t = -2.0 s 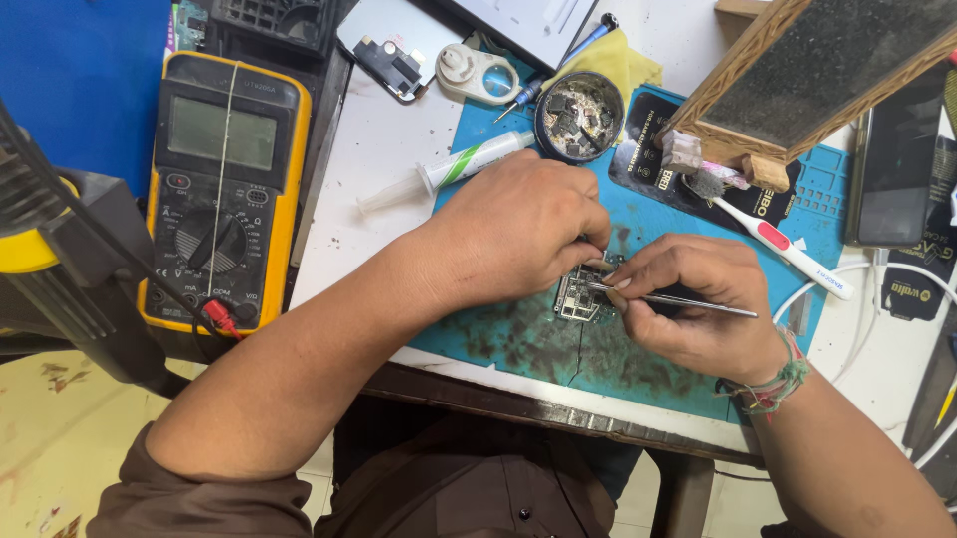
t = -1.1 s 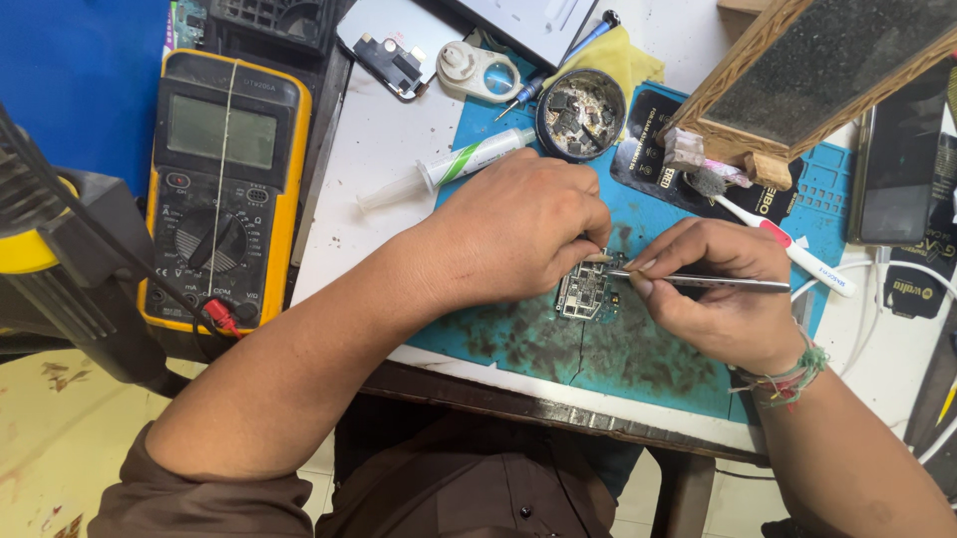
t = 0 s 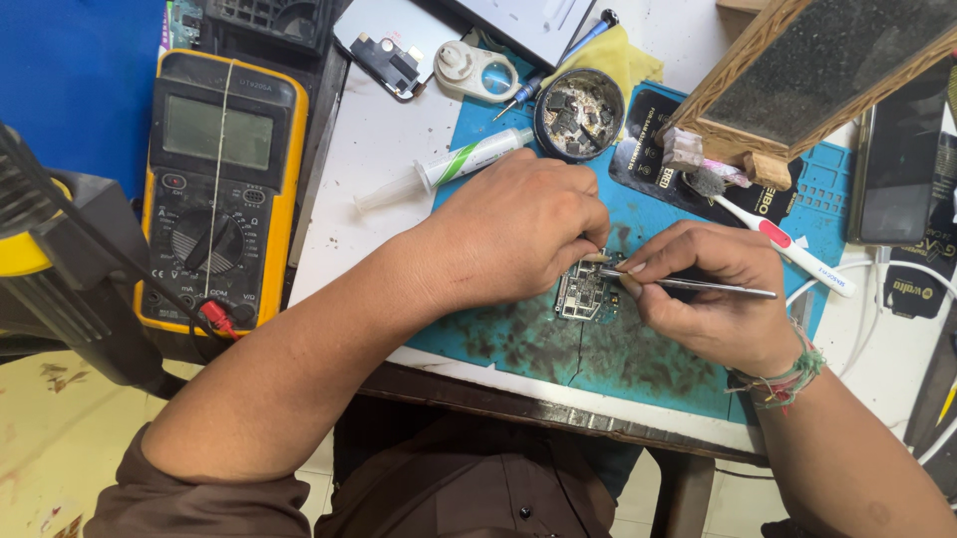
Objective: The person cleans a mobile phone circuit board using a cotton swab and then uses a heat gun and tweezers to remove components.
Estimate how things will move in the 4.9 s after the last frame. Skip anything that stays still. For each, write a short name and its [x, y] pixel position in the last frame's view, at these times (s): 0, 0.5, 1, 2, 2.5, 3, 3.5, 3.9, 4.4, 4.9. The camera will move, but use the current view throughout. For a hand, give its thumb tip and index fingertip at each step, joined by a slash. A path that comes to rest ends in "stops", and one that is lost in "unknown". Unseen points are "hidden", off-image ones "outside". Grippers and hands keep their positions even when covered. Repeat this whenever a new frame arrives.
metal tweezers: [686, 284] [684, 285] [685, 287] [687, 287] [693, 291] [756, 243] [811, 200] stops
white and red toothbrush: [769, 233] [769, 233] [769, 233] [769, 233] [769, 233] [769, 233] [767, 257] [713, 293] [664, 284] [685, 283]
left hand: [591, 252]/[585, 249] [590, 255]/[586, 249] [591, 253]/[584, 248] [590, 255]/[585, 250] [591, 256]/[584, 249] [593, 257]/[585, 245] [556, 333]/[601, 231] [554, 328]/[592, 239] stops
right hand: [643, 288]/[644, 279] [642, 290]/[640, 282] [643, 290]/[640, 281] [643, 290]/[643, 284] [646, 294]/[651, 287] [804, 198]/[831, 210] [755, 268]/[764, 250] [702, 309]/[687, 275] [646, 307]/[635, 288] [671, 305]/[657, 283]

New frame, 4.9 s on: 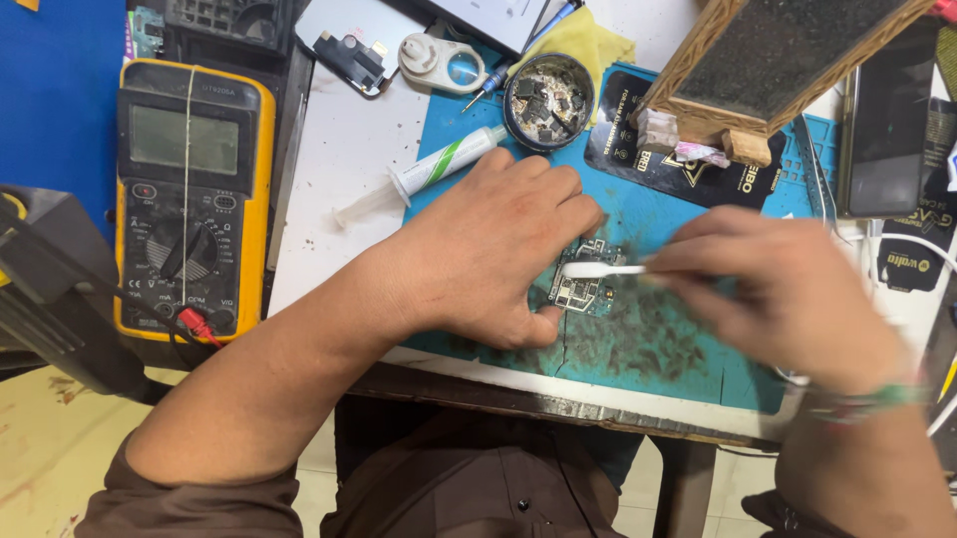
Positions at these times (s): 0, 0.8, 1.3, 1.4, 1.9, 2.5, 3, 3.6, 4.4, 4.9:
white and red toothbrush: [670, 269] [684, 272] [687, 273] [659, 270] [700, 279] [672, 277] [654, 286] [680, 288] [669, 274] [660, 277]
right hand: [665, 291]/[650, 269] [671, 291]/[657, 266] [656, 289]/[639, 271] [644, 292]/[625, 272] [662, 296]/[646, 278] [652, 295]/[620, 272] [642, 299]/[615, 279] [643, 294]/[615, 269] [644, 298]/[618, 271] [632, 296]/[611, 275]

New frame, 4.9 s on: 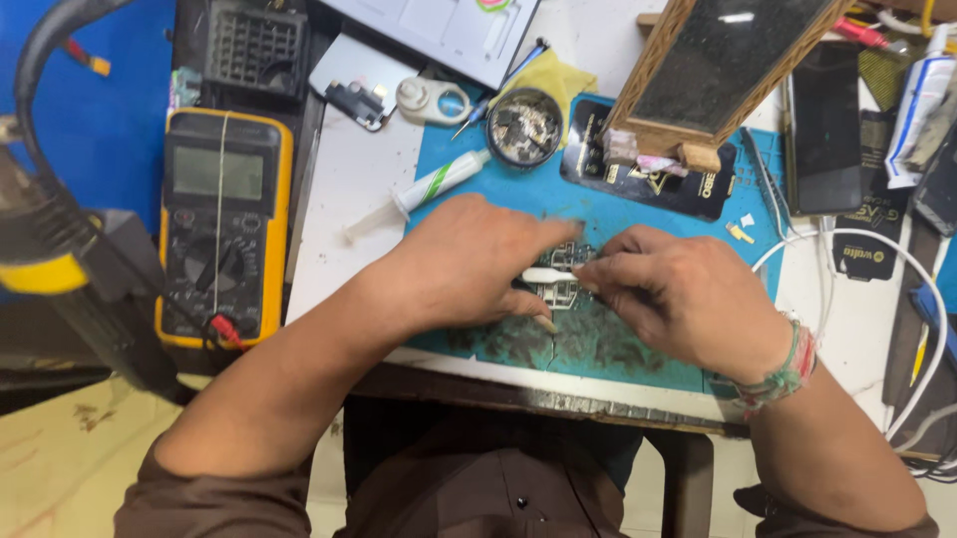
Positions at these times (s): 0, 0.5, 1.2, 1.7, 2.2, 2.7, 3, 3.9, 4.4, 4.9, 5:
white and red toothbrush: [613, 275] [609, 288] [620, 293] [615, 293] [657, 259] [653, 286] [622, 281] [629, 289] [627, 288] [625, 285] [628, 292]
small phone circuit board: [559, 278] [567, 287] [564, 287] [565, 290] [570, 301] [564, 303] [562, 298] [570, 307] stops
left hand: [545, 321]/[564, 234] [582, 397]/[552, 310] [576, 388]/[551, 308] [577, 387]/[549, 308] [584, 351]/[546, 282] [551, 342]/[545, 298] stops
right hand: [604, 300]/[583, 282] [603, 307]/[584, 287] [623, 318]/[593, 294] [619, 317]/[591, 292] [638, 262]/[639, 245] [646, 301]/[623, 284] [631, 311]/[602, 285] [634, 311]/[606, 296] stops

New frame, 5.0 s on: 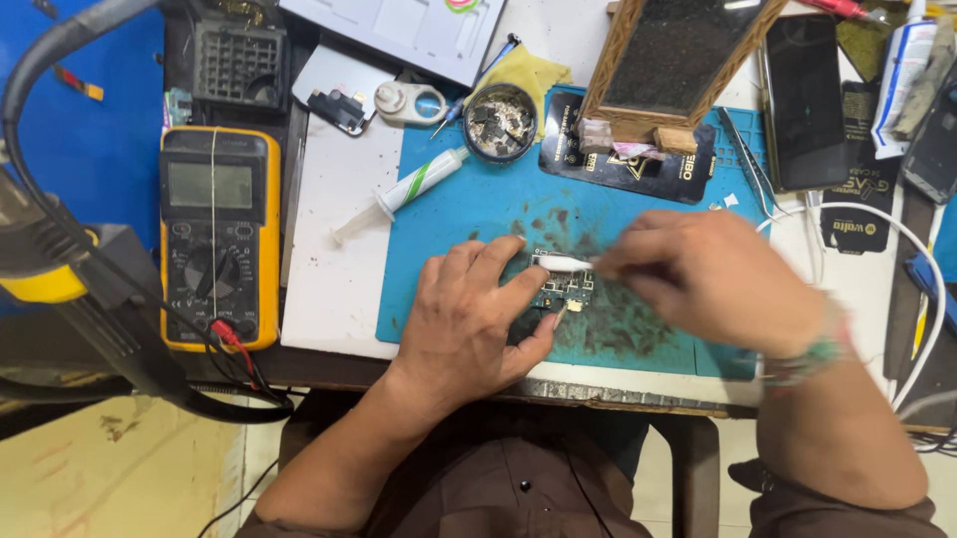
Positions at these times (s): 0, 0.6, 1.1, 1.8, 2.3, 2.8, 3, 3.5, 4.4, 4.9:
white and red toothbrush: [624, 267] [645, 272] [646, 271] [654, 271] [646, 272] [650, 269] [644, 270] [646, 273] [627, 272] [617, 266]

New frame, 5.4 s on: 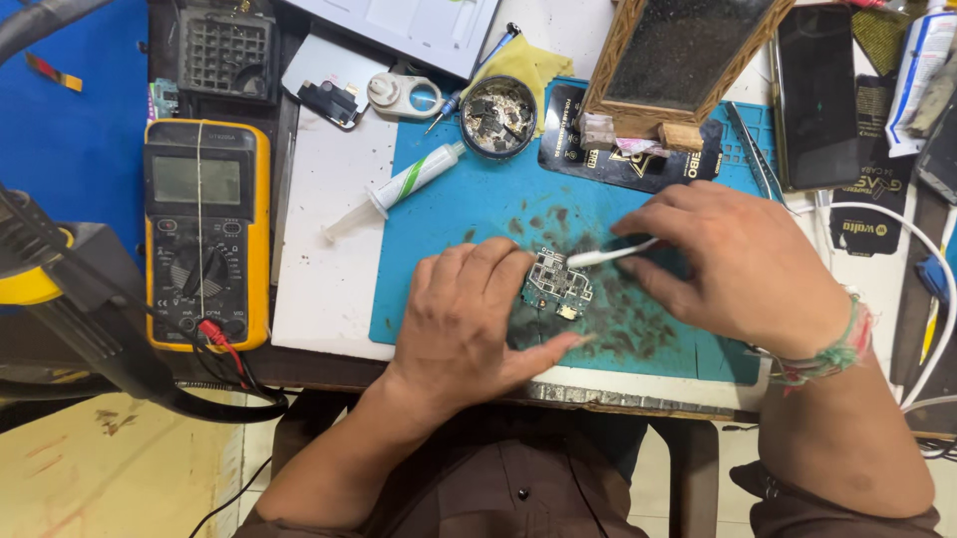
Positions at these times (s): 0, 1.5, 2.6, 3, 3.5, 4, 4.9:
small phone circuit board: [556, 285] [540, 271] [542, 271] [543, 270] [545, 264] stops
left hand: [568, 338]/[522, 261] [542, 309]/[526, 226] [544, 308]/[527, 238] [534, 310]/[529, 233] [529, 309]/[540, 224] stops
right hand: [630, 269]/[624, 236] [603, 276]/[567, 252] [591, 278]/[563, 263] [590, 274]/[568, 255] [579, 265]/[582, 253] [582, 270]/[583, 256] [579, 262]/[578, 250]

